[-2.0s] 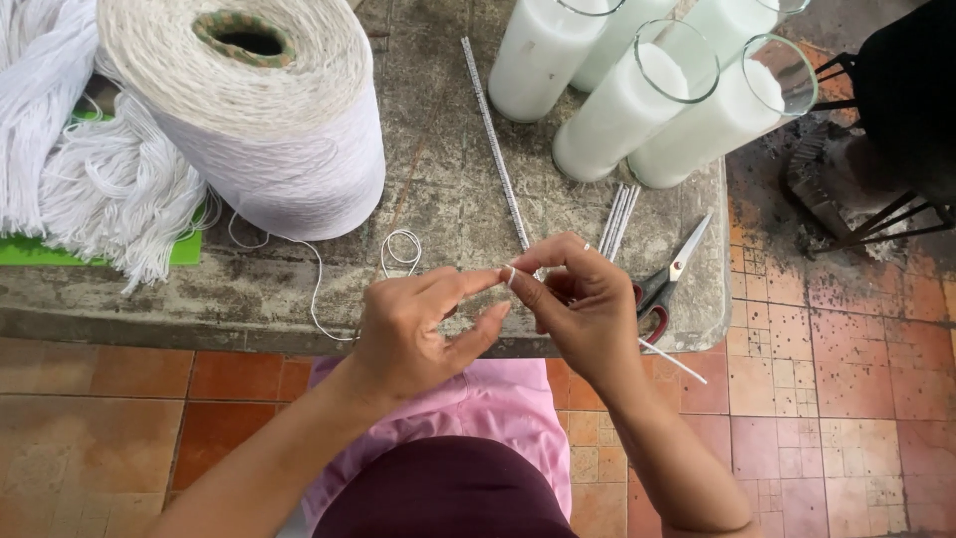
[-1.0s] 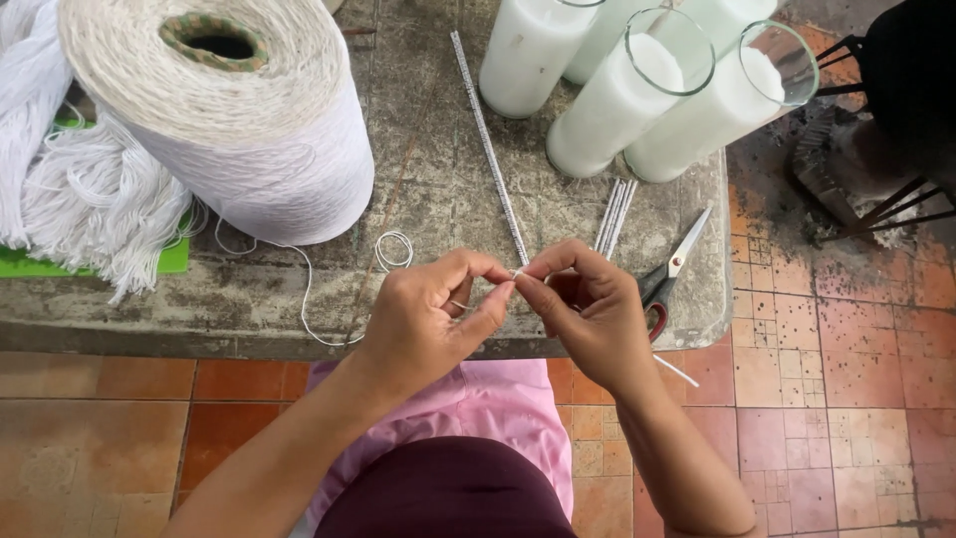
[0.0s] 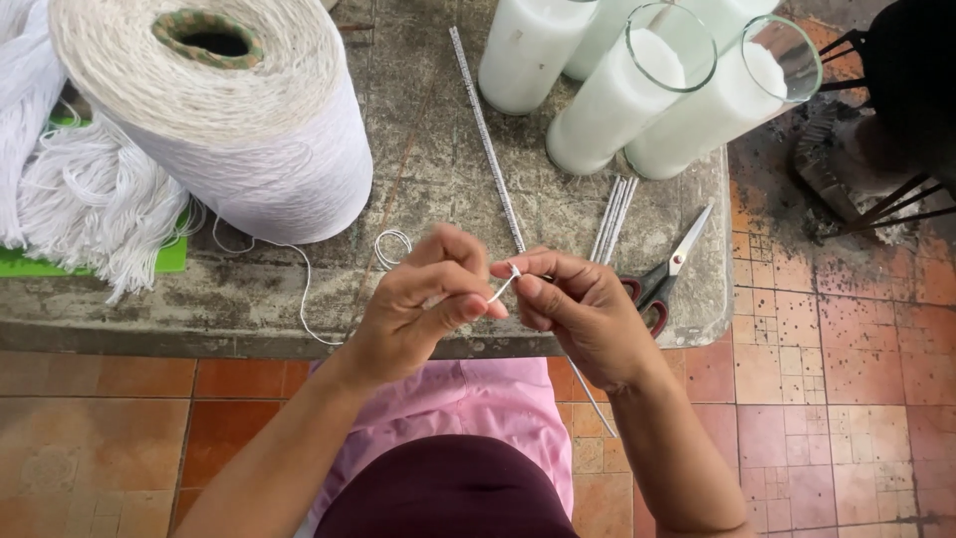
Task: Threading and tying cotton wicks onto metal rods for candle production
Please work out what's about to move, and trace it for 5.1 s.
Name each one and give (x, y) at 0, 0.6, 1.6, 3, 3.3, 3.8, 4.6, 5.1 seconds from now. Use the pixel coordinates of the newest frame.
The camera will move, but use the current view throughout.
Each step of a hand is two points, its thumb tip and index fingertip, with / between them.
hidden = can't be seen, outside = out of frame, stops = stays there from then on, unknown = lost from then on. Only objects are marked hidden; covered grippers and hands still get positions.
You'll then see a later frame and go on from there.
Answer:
scissors with black and red handles: (669, 272) (669, 272) (700, 315) (750, 351) (735, 348) (706, 350) (683, 361) (676, 369)
single wick-wrapped rod with knotted tip: (566, 356) (559, 304) (751, 395) (749, 381) (735, 380) (810, 393) (839, 423) (855, 426)
loose strand of white cotton string: (341, 342) (393, 274) (438, 248) (451, 259) stops
left hand: (481, 304)/(494, 315) (553, 308)/(565, 311) (646, 362)/(677, 283) (705, 422)/(752, 343) (698, 421)/(727, 377) (666, 404)/(672, 324) (656, 410)/(667, 399) (665, 423)/(663, 394)
right hand: (522, 278)/(506, 275) (566, 282)/(555, 279) (782, 307)/(781, 303) (783, 335)/(779, 332) (768, 333)/(766, 331) (765, 336)/(765, 335) (753, 331)/(755, 331) (755, 336)/(755, 336)

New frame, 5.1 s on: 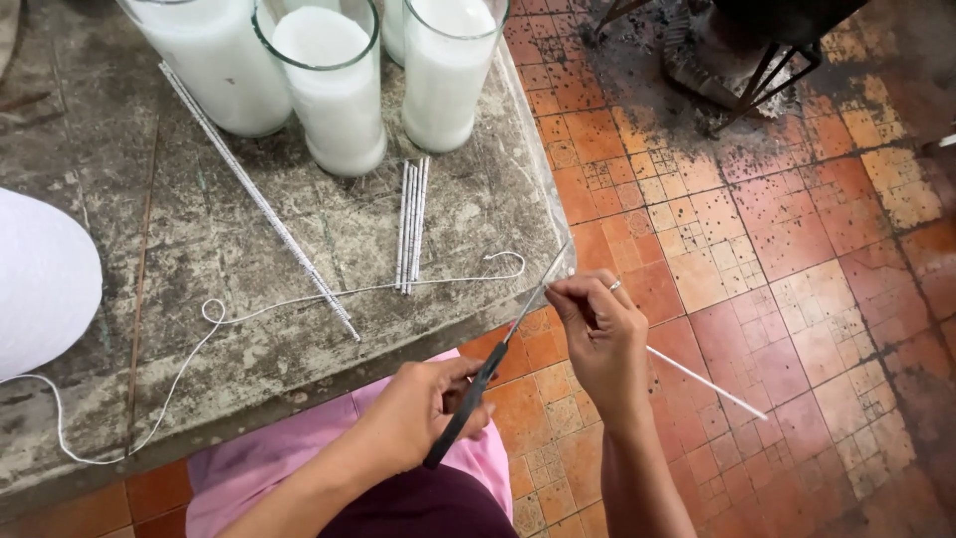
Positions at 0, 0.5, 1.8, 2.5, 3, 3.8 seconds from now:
scissors with black and red handles: (497, 351) (464, 285) (491, 232) stops
single wick-wrapped rod with knotted tip: (659, 354) (543, 290) (381, 357) (396, 383) (395, 372) (411, 353)
left hand: (495, 414)/(500, 378) (486, 368)/(455, 306) (352, 270)/(346, 278) (343, 279)/(349, 277) (338, 287)/(345, 286) (308, 282)/(305, 244)
right hand: (551, 293)/(551, 293) (541, 297)/(541, 294) (398, 271)/(400, 263) (394, 271)/(407, 260) (395, 271)/(390, 276) (394, 264)/(392, 256)

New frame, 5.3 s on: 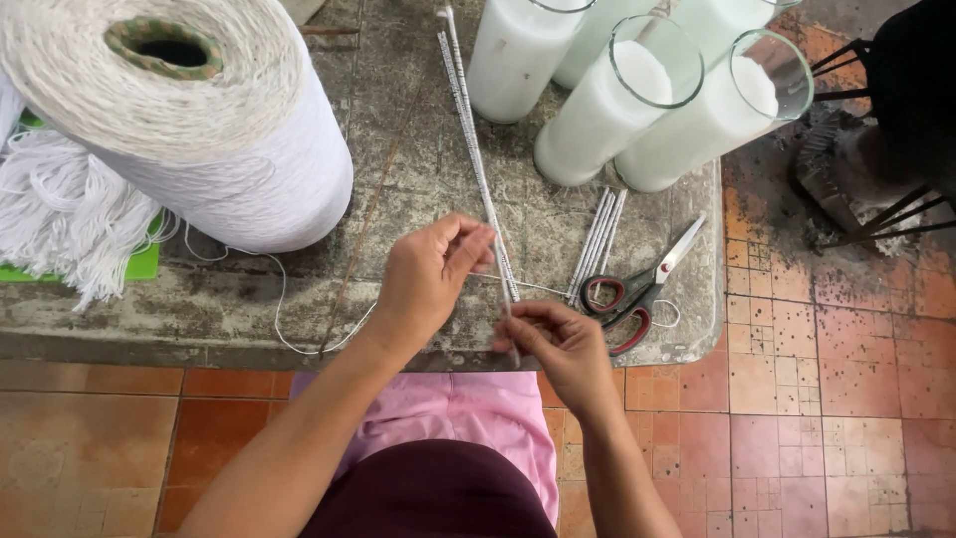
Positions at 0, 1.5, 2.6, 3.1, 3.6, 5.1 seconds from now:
single wick-wrapped rod with knotted tip: (482, 187) (456, 141) (473, 186) (482, 158) (485, 176) (485, 170)
bunch of long wick-wrapped rods: (475, 161) (443, 139) (448, 162) (454, 165) (463, 169) (471, 162)
left hand: (489, 236)/(491, 247) (446, 250)/(444, 235) (478, 201)/(486, 175) (490, 210)/(494, 201) (490, 207)/(494, 203) (495, 221)/(495, 211)
right hand: (502, 323)/(502, 308) (477, 244)/(492, 245) (481, 256)/(455, 258) (490, 269)/(486, 266) (476, 288)/(479, 276) (472, 286)/(457, 272)

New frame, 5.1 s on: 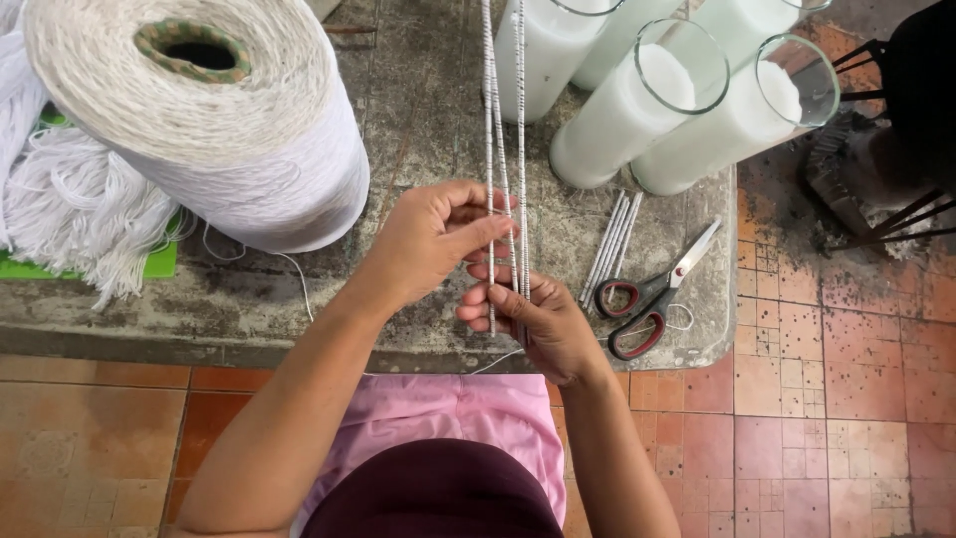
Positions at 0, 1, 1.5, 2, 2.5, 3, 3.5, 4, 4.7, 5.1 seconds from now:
single wick-wrapped rod with knotted tip: (503, 172) (551, 175) (512, 181) (515, 203) (495, 192) (499, 186) (488, 198) (509, 185) (496, 172) (501, 159)
bunch of long wick-wrapped rods: (491, 164) (478, 154) (463, 161) (477, 163) (455, 149) (465, 150) (448, 145) (453, 146) (451, 154) (461, 160)
left hand: (514, 224)/(513, 213) (487, 205)/(492, 197) (467, 195)/(488, 189) (512, 201)/(516, 196) (500, 188)/(489, 185) (502, 189)/(501, 181) (491, 176)/(501, 154) (517, 190)/(522, 162) (501, 195)/(501, 191) (505, 204)/(504, 194)
right hand: (487, 287)/(472, 273) (517, 278)/(489, 251) (534, 274)/(514, 281) (505, 296)/(487, 301) (492, 309)/(485, 293) (495, 314)/(491, 296) (488, 321)/(484, 305) (484, 311)/(482, 297) (510, 299)/(494, 285) (506, 304)/(492, 291)

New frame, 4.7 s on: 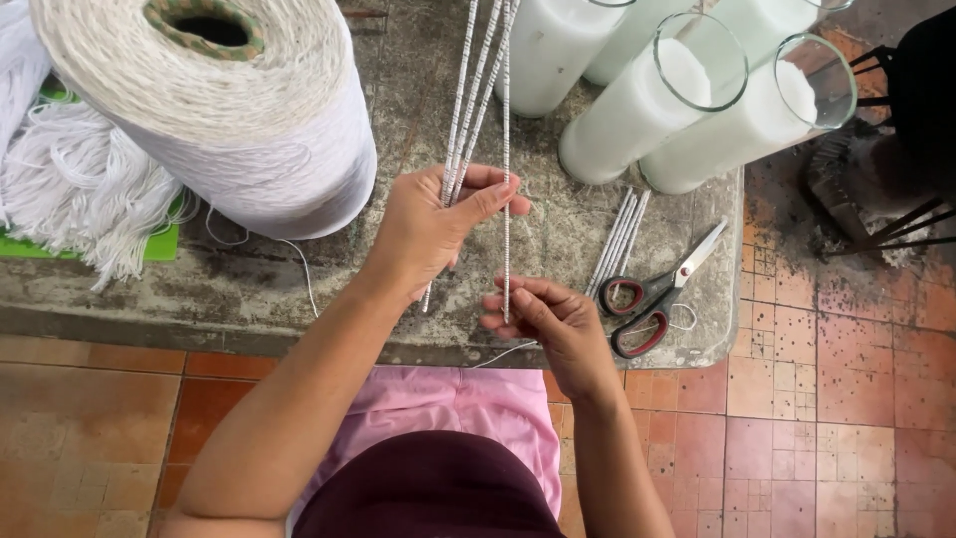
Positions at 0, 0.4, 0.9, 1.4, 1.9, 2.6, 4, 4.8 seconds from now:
single wick-wrapped rod with knotted tip: (506, 164) (512, 152) (504, 157) (505, 204) (516, 180) stops
bunch of long wick-wrapped rods: (462, 145) (471, 152) (472, 157) (475, 159) (508, 169) stops
loose strand of white cotton string: (315, 311) (315, 311) (315, 311) (315, 311) (315, 311) (424, 368) (494, 292) (458, 273)
left hand: (513, 188)/(513, 184) (517, 198)/(515, 188) (520, 208)/(513, 201) (507, 218)/(514, 187) (544, 223)/(504, 154) (621, 356)/(607, 351) (325, 315)/(348, 300) (343, 268)/(359, 300)
right hand: (516, 294)/(499, 279) (511, 299)/(497, 285) (511, 297)/(490, 286) (534, 287)/(547, 246) (583, 291)/(590, 260) (616, 361)/(632, 331) (657, 279)/(653, 316) (565, 291)/(551, 311)

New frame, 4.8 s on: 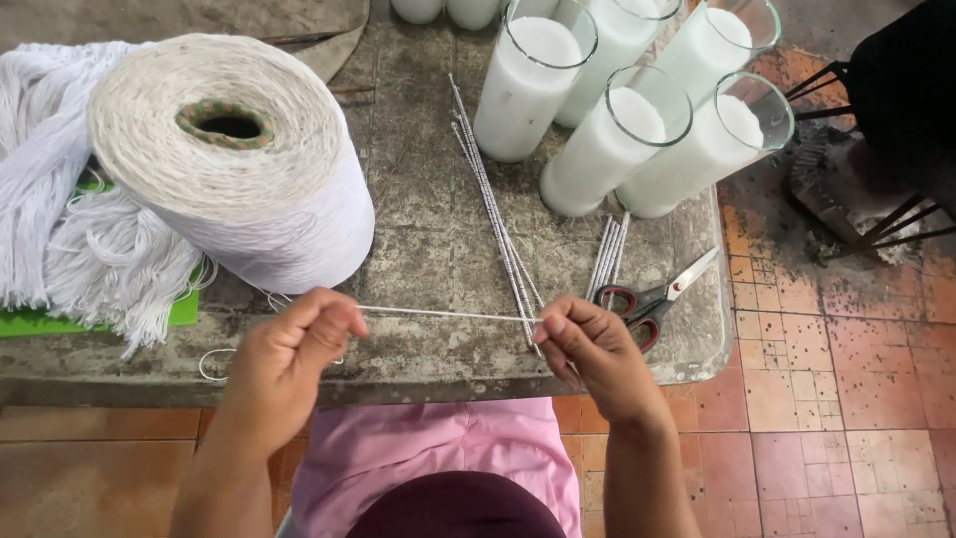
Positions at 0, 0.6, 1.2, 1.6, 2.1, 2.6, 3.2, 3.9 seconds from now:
loose strand of white cotton string: (445, 314) (357, 340) (314, 341) (179, 456) (170, 379) (237, 330) (258, 322) (264, 325)
left hand: (343, 319)/(360, 347) (492, 385)/(501, 313) (410, 370)/(422, 363) outside (310, 362)/(314, 364) (343, 332)/(345, 337) (346, 314)/(356, 309) (354, 333)/(360, 337)
right hand: (549, 320)/(538, 340) (476, 362)/(493, 377) (439, 407)/(413, 346) (430, 388)/(416, 376) (341, 337)/(336, 329) (409, 321)/(408, 325) (402, 334)/(398, 353) (459, 461)/(416, 461)

